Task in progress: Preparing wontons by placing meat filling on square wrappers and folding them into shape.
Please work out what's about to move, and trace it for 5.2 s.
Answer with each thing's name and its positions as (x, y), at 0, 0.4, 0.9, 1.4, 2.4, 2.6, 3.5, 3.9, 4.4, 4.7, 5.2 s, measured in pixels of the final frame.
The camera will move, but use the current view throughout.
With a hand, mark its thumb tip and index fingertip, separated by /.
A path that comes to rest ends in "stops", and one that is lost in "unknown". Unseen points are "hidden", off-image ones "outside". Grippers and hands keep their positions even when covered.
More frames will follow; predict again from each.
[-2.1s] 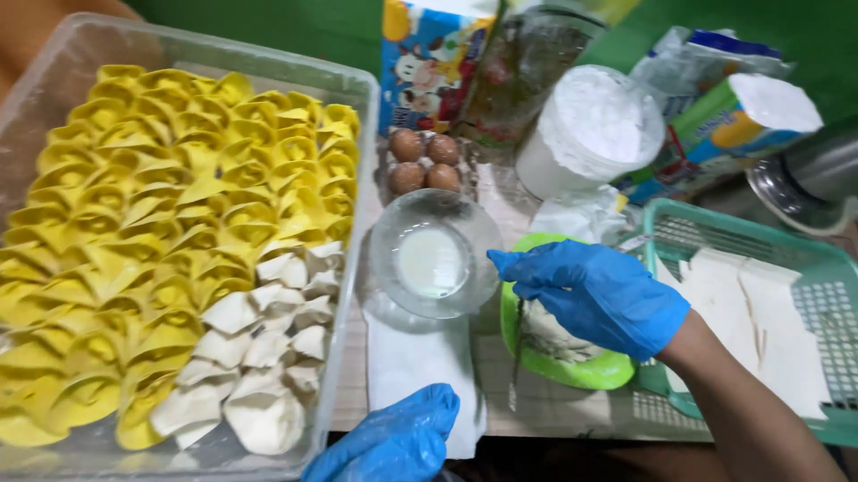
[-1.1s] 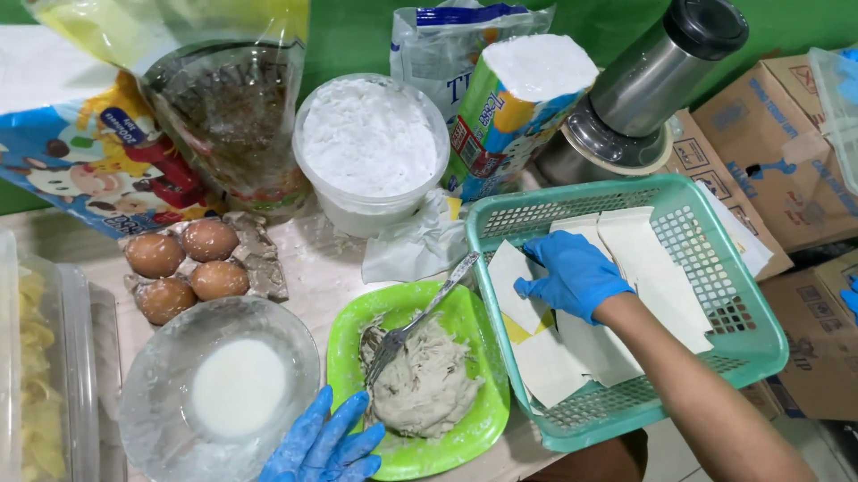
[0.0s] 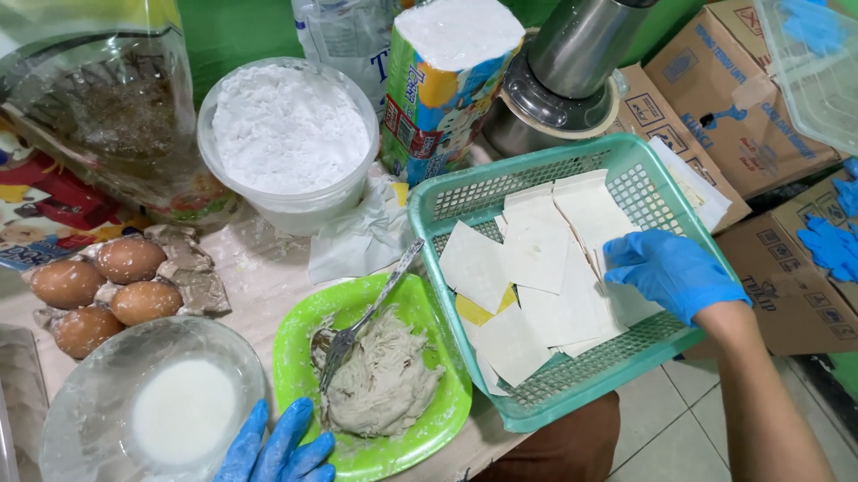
white square wonton wrapper: (515, 344) (507, 346) (531, 319) (214, 460) (153, 439) (99, 473) (137, 454) (93, 479) (129, 464) (148, 456) (152, 443)
left hand: (239, 458)/(258, 408) (241, 447)/(264, 405) outside/(259, 424) (176, 472)/(204, 406) outside/(206, 437) outside/(145, 430) outside/(185, 429) outside/(106, 446) outside/(159, 418) outside/(166, 417) outside/(144, 436)
right hand: (616, 274)/(605, 257) (530, 356)/(511, 292) (537, 296)/(531, 295) (236, 433)/(221, 410) (172, 381)/(110, 377) (150, 467)/(91, 472) (139, 469)/(119, 393) (207, 409)/(231, 419) outside outside/(87, 452) outside

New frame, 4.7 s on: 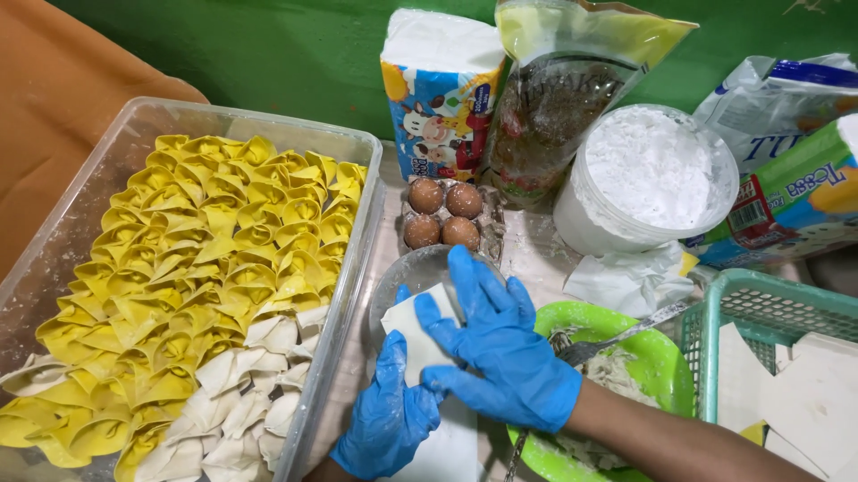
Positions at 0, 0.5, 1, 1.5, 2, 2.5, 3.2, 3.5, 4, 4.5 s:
white square wonton wrapper: (417, 333) (422, 327) (433, 336) (426, 345) (413, 346) (397, 335) (399, 333) (407, 338) (396, 343) (428, 346)
left hand: (396, 336)/(434, 316) (400, 343)/(414, 318) (414, 345)/(435, 322) (404, 337)/(427, 316) (381, 339)/(431, 354) (373, 334)/(423, 311) (373, 331)/(415, 308) (382, 332)/(417, 301) (393, 347)/(415, 330) (409, 338)/(434, 317)
right hand: (433, 372)/(417, 307) (427, 379)/(407, 320) (433, 370)/(415, 310) (438, 361)/(411, 312) (430, 398)/(393, 363) (438, 392)/(396, 366) (461, 329)/(450, 337) (485, 325)/(452, 305) (435, 374)/(408, 369) (465, 317)/(437, 304)

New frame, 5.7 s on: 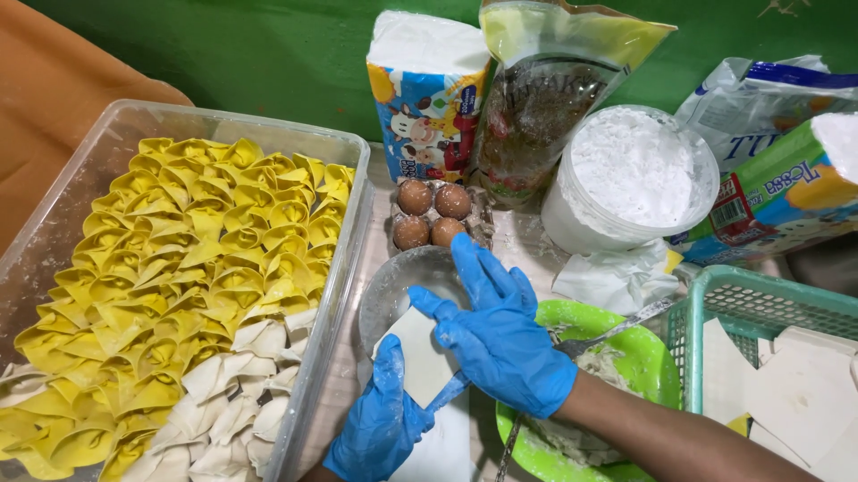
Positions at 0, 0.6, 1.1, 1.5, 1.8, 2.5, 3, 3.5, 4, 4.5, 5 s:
white square wonton wrapper: (420, 353) (421, 356) (409, 337) (409, 334) (406, 333) (400, 338) (407, 342) (412, 348) (397, 339) (379, 326) (380, 333)
left hand: (386, 341)/(418, 323) (398, 340)/(429, 318) (381, 413)/(432, 402) (377, 333)/(423, 321) (425, 354)/(421, 320) (418, 372)/(421, 334) (427, 380)/(424, 341) (432, 378)/(429, 341) (423, 398)/(423, 356) (364, 339)/(400, 327) (347, 336)/(395, 317)
right hand: (437, 342)/(413, 315) (430, 362)/(401, 324) (431, 383)/(391, 358) (430, 366)/(394, 354) (441, 351)/(398, 336) (423, 376)/(385, 344) (430, 357)/(394, 333) (436, 331)/(406, 297) (433, 350)/(403, 314) (421, 398)/(383, 361) (442, 360)/(406, 338)

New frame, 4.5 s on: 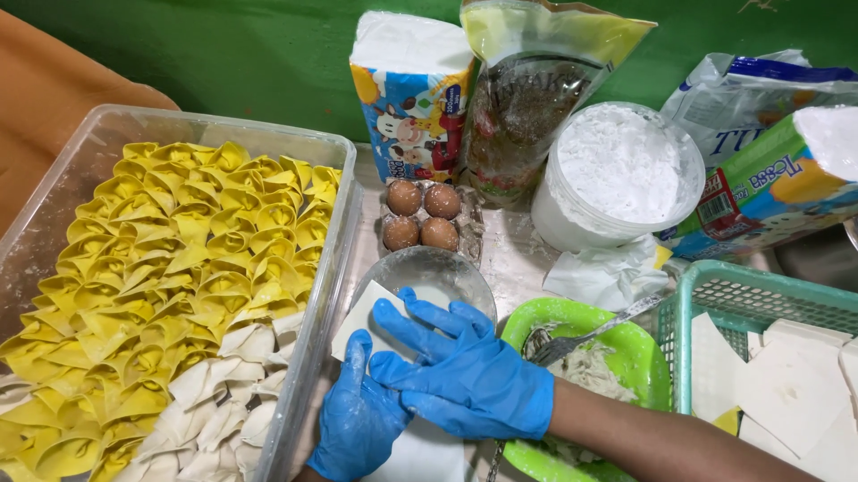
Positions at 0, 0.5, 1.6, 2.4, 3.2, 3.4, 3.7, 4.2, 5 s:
white square wonton wrapper: (370, 328) (370, 334) (385, 335) (424, 361) (468, 375) (467, 376) (469, 373) (472, 372) (484, 352)
metal fork: (597, 331) (597, 331) (597, 331) (574, 339) (751, 349) (703, 335) (720, 330) (749, 340) (702, 361)
left hand: (354, 342)/(391, 329) (336, 339)/(385, 318) (388, 350)/(385, 311) (419, 361)/(440, 328) (463, 376)/(463, 360) (459, 376)/(471, 372) (464, 373)/(467, 370) (463, 374)/(469, 360) (475, 405)/(483, 352)
right hand: (410, 399)/(372, 363) (431, 360)/(395, 339) (469, 300)/(456, 286) (571, 328)/(561, 329) (679, 322)/(637, 320) (651, 347)/(632, 341) (662, 357)/(633, 329) (660, 342)/(634, 326) (636, 338)/(624, 357)

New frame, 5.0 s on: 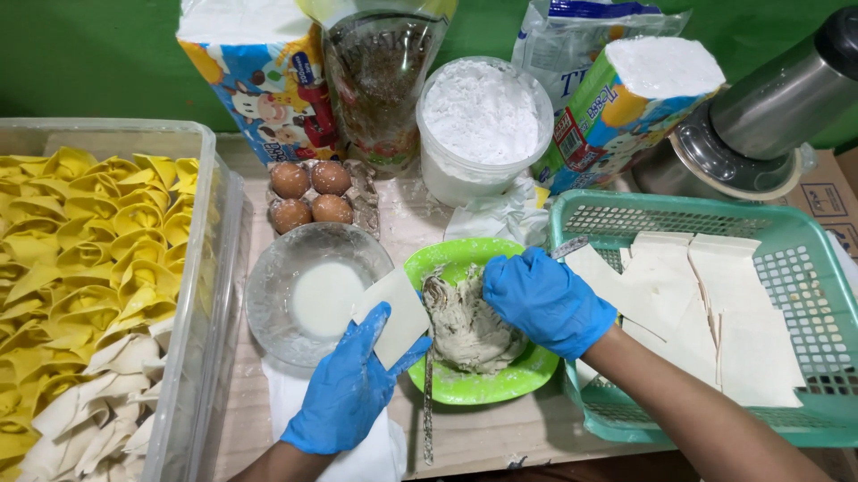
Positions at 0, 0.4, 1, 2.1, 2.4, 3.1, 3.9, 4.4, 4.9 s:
white square wonton wrapper: (393, 316) (394, 298) (394, 309) (391, 312) (393, 316) (394, 313) (408, 331) (408, 330) (394, 330)
metal fork: (530, 268) (526, 266) (530, 273) (554, 267) (552, 269) (527, 277) (470, 270) (478, 267) (477, 271)
left hand: (394, 367)/(390, 316) (382, 303)/(385, 282) (401, 351)/(391, 315) (400, 362)/(395, 319) (413, 366)/(399, 328) (397, 372)/(396, 328) (412, 374)/(409, 338) (411, 377)/(392, 329) (368, 326)/(407, 312)
right hand: (520, 272)/(514, 291) (507, 273)/(509, 278) (534, 264)/(523, 280) (530, 278)/(530, 292) (512, 274)/(532, 297) (498, 282)/(524, 294) (398, 330)/(466, 303) (411, 316)/(471, 288) (401, 317)/(466, 294)

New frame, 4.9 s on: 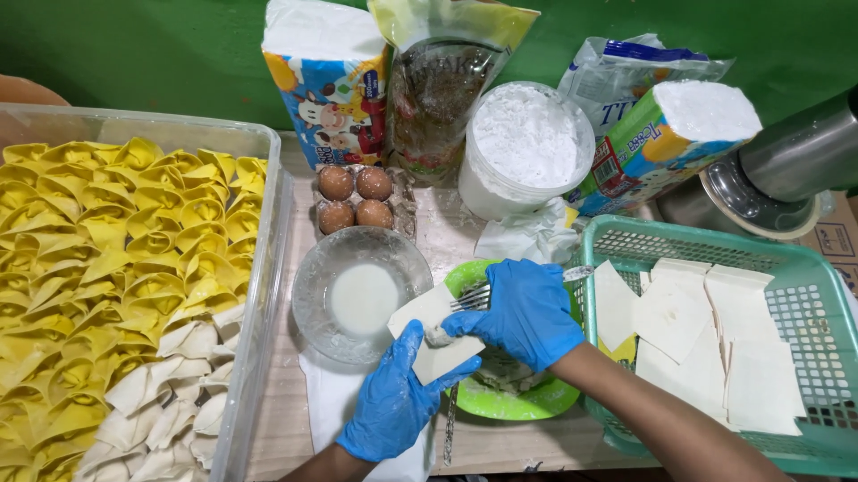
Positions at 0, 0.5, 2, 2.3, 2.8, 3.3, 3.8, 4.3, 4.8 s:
white square wonton wrapper: (433, 333) (411, 320) (428, 305) (432, 308) (421, 313) (422, 308) (422, 316) (420, 313) (421, 303)
metal fork: (520, 287) (554, 291) (552, 301) stops
small dollop of meat filling: (437, 335) (415, 320) hidden hidden hidden hidden hidden hidden hidden
left hand: (410, 328)/(444, 317) (432, 368)/(387, 315) (418, 318)/(425, 301) (419, 320)/(423, 300) (423, 324)/(417, 299) (426, 323)/(417, 296) (428, 330)/(415, 300) (425, 327)/(413, 297) (413, 319)/(405, 301)
right hand: (441, 322)/(502, 305) (516, 279)/(520, 288) (430, 322)/(434, 276) (438, 319)/(433, 285) (428, 315)/(426, 296) (431, 306)/(431, 309) (432, 304)/(445, 314) (435, 303)/(442, 290) (424, 321)/(419, 272)

